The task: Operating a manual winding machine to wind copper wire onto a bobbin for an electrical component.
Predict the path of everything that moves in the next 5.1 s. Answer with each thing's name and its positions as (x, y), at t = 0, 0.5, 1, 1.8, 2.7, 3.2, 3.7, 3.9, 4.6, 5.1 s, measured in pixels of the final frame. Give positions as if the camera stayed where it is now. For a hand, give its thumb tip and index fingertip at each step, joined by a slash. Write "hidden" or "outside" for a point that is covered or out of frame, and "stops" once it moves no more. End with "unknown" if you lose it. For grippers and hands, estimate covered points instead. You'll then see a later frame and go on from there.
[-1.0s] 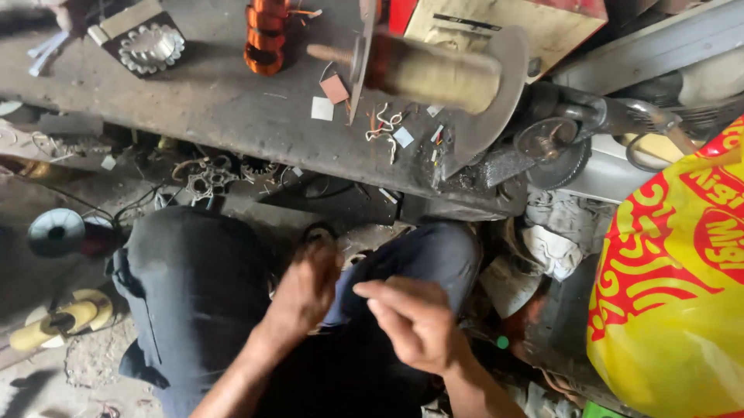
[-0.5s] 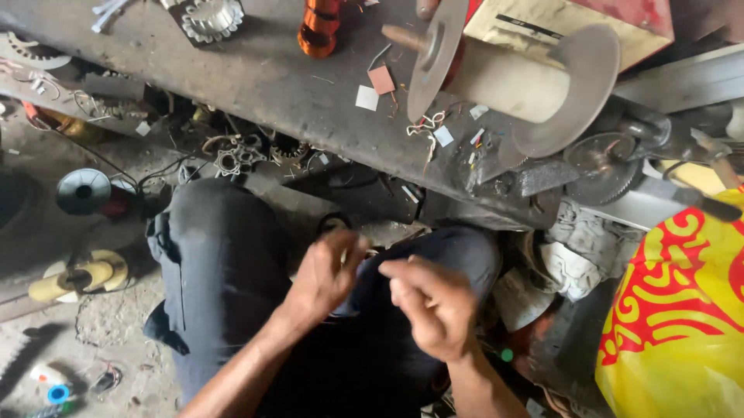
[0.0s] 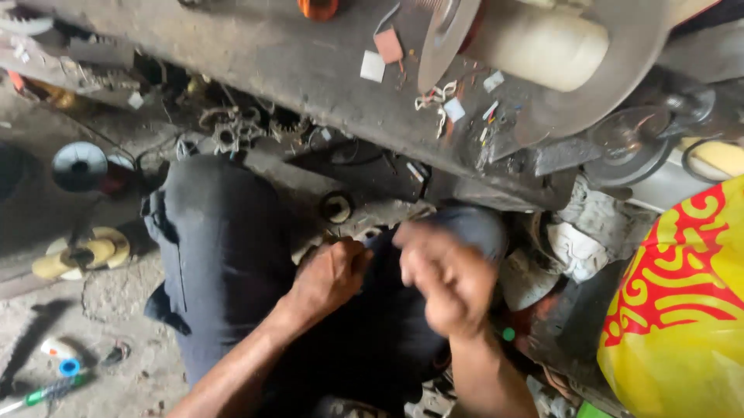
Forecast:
white bobbin with metal end discs: (542, 44) (531, 51) (514, 44) (523, 52) (541, 40) (520, 57) (508, 53) (507, 53) (518, 55) (532, 53)
thin copper wire strand: (378, 246) (388, 245) (374, 237) (372, 260) (377, 257) (383, 265) (389, 249) (389, 254) (378, 242) (373, 262)
left hand: (368, 247)/(365, 255) (378, 245)/(367, 272) (374, 243)/(355, 266) (366, 195)/(397, 202) (365, 200)/(388, 190) (366, 227)/(362, 230) (380, 247)/(376, 264) (376, 197)/(391, 173) (378, 242)/(378, 268) (376, 220)/(398, 222)
right hand: (414, 249)/(400, 218) (431, 247)/(411, 212) (415, 249)/(396, 214) (375, 272)/(362, 261) (385, 273)/(372, 259) (400, 282)/(388, 265) (418, 249)/(416, 208) (395, 267)/(385, 252) (382, 257)/(383, 259) (375, 273)/(365, 255)

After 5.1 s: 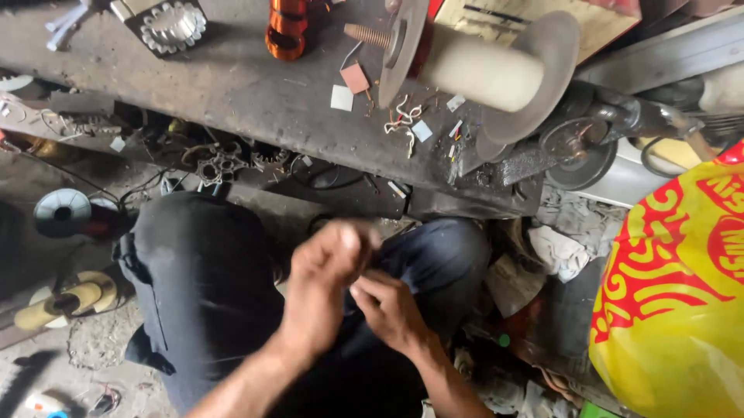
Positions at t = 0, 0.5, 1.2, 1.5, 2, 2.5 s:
white bobbin with metal end discs: (484, 70) (484, 67) (460, 67) (463, 62) (486, 72) (481, 70)
thin copper wire strand: (355, 276) (355, 270) (366, 275) (365, 268) (341, 312) (327, 312)
left hand: (350, 236)/(374, 236) (342, 220)/(362, 199) (359, 248)/(374, 246) (348, 275)/(354, 282) (380, 176)/(382, 104) (389, 185)/(378, 110)
right hand: (359, 287)/(348, 270) (364, 287)/(352, 275) (368, 286)/(350, 276) (392, 261)/(380, 237) (348, 322)/(337, 312) (336, 322)/(324, 310)

